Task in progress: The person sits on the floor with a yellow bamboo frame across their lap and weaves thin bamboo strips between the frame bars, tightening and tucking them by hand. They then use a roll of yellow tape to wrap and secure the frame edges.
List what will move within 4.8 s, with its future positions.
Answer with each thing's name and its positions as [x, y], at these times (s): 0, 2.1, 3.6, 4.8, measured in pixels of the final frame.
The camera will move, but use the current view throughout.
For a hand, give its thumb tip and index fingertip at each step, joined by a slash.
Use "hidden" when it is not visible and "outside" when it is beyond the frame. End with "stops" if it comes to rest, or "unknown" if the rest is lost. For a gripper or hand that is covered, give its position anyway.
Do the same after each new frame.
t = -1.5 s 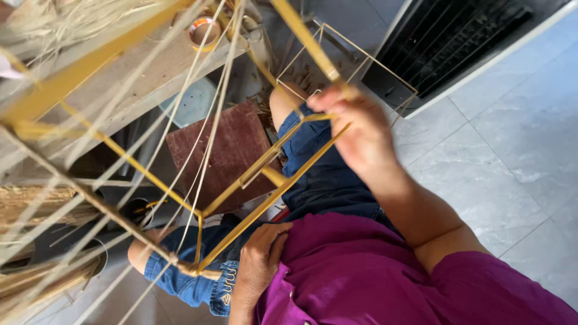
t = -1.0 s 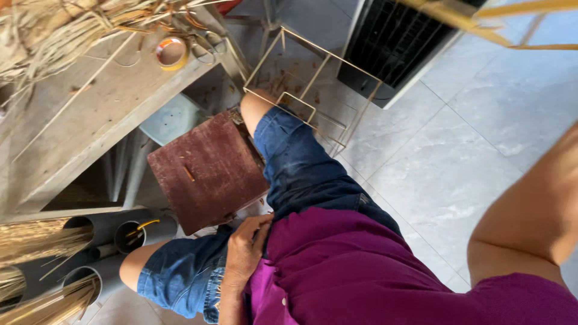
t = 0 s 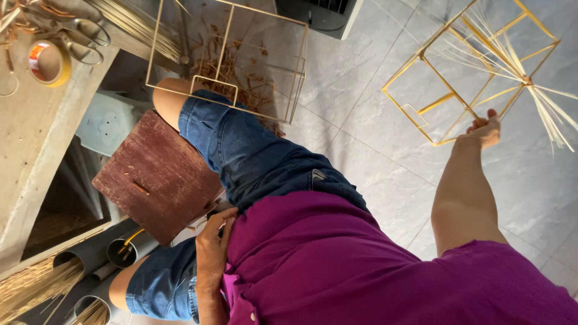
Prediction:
yellow-taped frame with a fan of bamboo strips: [474, 72] [324, 143] stops
cream wire box frame: [230, 63] [266, 22] [135, 182] [141, 172]
left hand: [234, 219]/[234, 209] [195, 221]/[191, 211] outside/[78, 305] [142, 299]/[135, 288]
right hand: [505, 106]/[501, 97] outside [99, 31]/[102, 33] [149, 47]/[136, 39]

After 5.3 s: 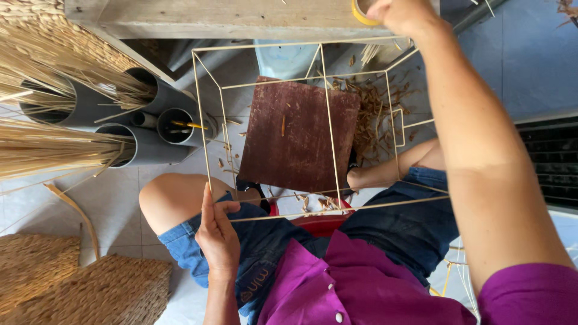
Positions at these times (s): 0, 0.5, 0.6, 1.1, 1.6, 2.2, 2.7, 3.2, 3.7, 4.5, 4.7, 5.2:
cream wire box frame: [325, 128] [327, 124] [328, 123] [326, 148] stops
roll of yellow tape: [366, 11] [376, 17] [379, 19] [339, 166] [337, 179] [338, 196] [324, 205] [325, 205] [339, 206] [352, 200] [352, 200] [349, 209]
left hand: [218, 206]/[206, 184] [219, 199]/[204, 178] [218, 199]/[200, 178] [306, 207]/[305, 191] [324, 211]/[316, 205] [313, 218]/[308, 213] [301, 207]/[298, 204] [300, 219]/[296, 214] [309, 223]/[305, 219] [333, 229]/[331, 210] [333, 226]/[335, 215] [338, 230]/[337, 224]

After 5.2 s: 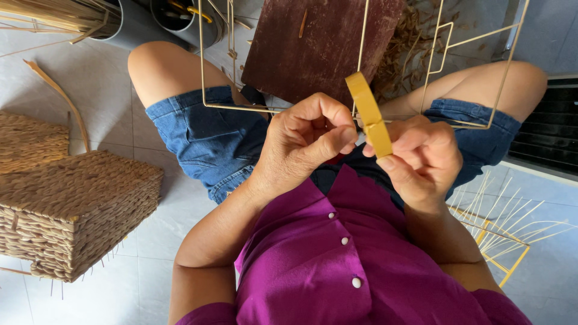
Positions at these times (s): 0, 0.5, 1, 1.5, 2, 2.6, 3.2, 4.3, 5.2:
cream wire box frame: [359, 41] [359, 41] [359, 41] [359, 41] [359, 41] [346, 50] [352, 61] [350, 64] [348, 55]
roll of yellow tape: [368, 115] [379, 107] [389, 118] [306, 197] [288, 136] [294, 128] [547, 143] [500, 116] [499, 116]
left hand: [351, 135]/[351, 129] [357, 143]/[352, 140] [337, 163]/[337, 161] [279, 196]/[278, 190] [193, 110]/[185, 112] [218, 110]/[220, 100] [204, 108]/[209, 102] [222, 117]/[220, 110] [282, 118]/[277, 101]
right hand: [381, 156]/[401, 144] [379, 152]/[403, 143] [384, 150]/[400, 126] [336, 191]/[319, 175] [291, 138]/[288, 147] [299, 127]/[291, 134] [522, 161]/[528, 152] [490, 129]/[496, 117] [340, 116]/[334, 89]

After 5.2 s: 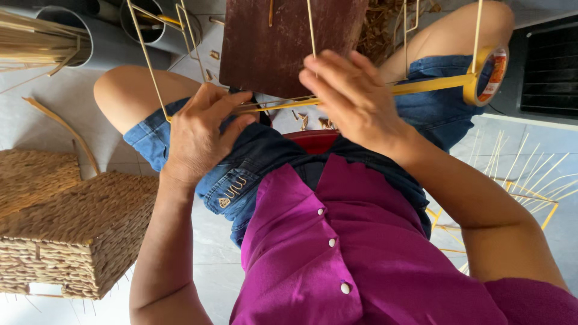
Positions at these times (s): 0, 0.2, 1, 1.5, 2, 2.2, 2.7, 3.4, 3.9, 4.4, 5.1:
cream wire box frame: [309, 41] [309, 37] [296, 17] [286, 1] [366, 26] [379, 29] [321, 64] [315, 68] [300, 74] [301, 74] [303, 55]
roll of yellow tape: [486, 76] [486, 76] [482, 83] [502, 95] [462, 209] [362, 209] [255, 233] outside [544, 107] [438, 124] [492, 144]
left hand: [257, 118]/[248, 101] [306, 116]/[305, 100] [432, 99]/[430, 94] [473, 125]/[444, 111] [410, 275]/[403, 238] [320, 239]/[311, 211] [211, 218]/[204, 203] [211, 211]/[199, 205] [204, 212]/[189, 202] [236, 204]/[228, 201] [390, 199]/[410, 161]
right hand: [318, 104]/[304, 78] [329, 106]/[329, 90] [447, 106]/[466, 88] [502, 115]/[522, 96] [493, 246]/[498, 190] [379, 246]/[412, 203] [278, 252]/[282, 230] [549, 164]/[568, 149] [513, 129]/[559, 111] [405, 167]/[398, 145] [485, 166]/[510, 90]

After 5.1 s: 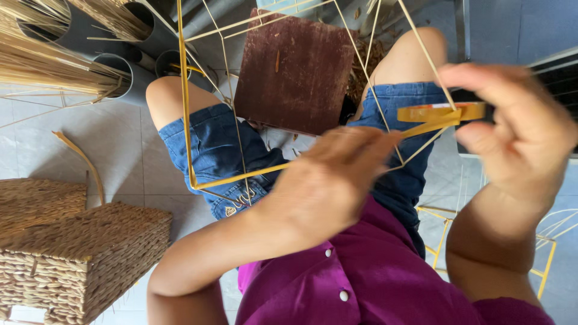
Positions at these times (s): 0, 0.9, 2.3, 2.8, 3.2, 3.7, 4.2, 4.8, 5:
cream wire box frame: [303, 81] [334, 76] [294, 60] [308, 65] [309, 62] [302, 44] [300, 49] [310, 45] [316, 39]
roll of yellow tape: [441, 113] [399, 175] hidden [560, 27] [535, 23] [470, 8] [491, 3] outside outside
left hand: [373, 167]/[384, 130] [373, 243]/[341, 227] [170, 141]/[164, 130] [156, 136]/[152, 134] [144, 124]/[152, 128] [156, 109]/[165, 108] [231, 101]/[229, 99] [340, 67]/[356, 23] [377, 62]/[395, 19]
right hand: [439, 128]/[444, 74] [402, 148]/[419, 133] unknown

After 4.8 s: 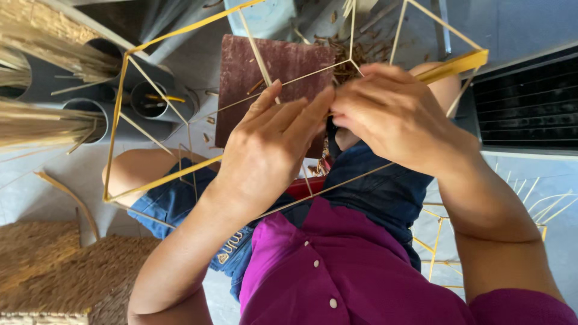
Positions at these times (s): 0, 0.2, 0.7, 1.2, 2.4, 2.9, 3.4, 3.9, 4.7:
cream wire box frame: [284, 104] [290, 101] [280, 101] [279, 145] [319, 160] [299, 176] [299, 146] [295, 152] [286, 162]
roll of yellow tape: [489, 48] [497, 45] [496, 51] [523, 191] [278, 276] [400, 299] [563, 73] [515, 81] [490, 116]
left hand: [318, 128]/[329, 88] [355, 117]/[369, 78] [463, 65]/[463, 57] [453, 208]/[478, 209] [210, 262]/[223, 252] [249, 294]/[239, 269] [232, 279]/[226, 277] [228, 279]/[226, 278] [302, 245]/[294, 219]
right hand: [349, 125]/[350, 103] [471, 69]/[482, 26] [485, 55]/[479, 54] [497, 152]/[482, 103] [288, 216]/[292, 209] outside/[403, 311] [524, 112]/[559, 90] [495, 94]/[521, 76] [324, 221]/[324, 203]

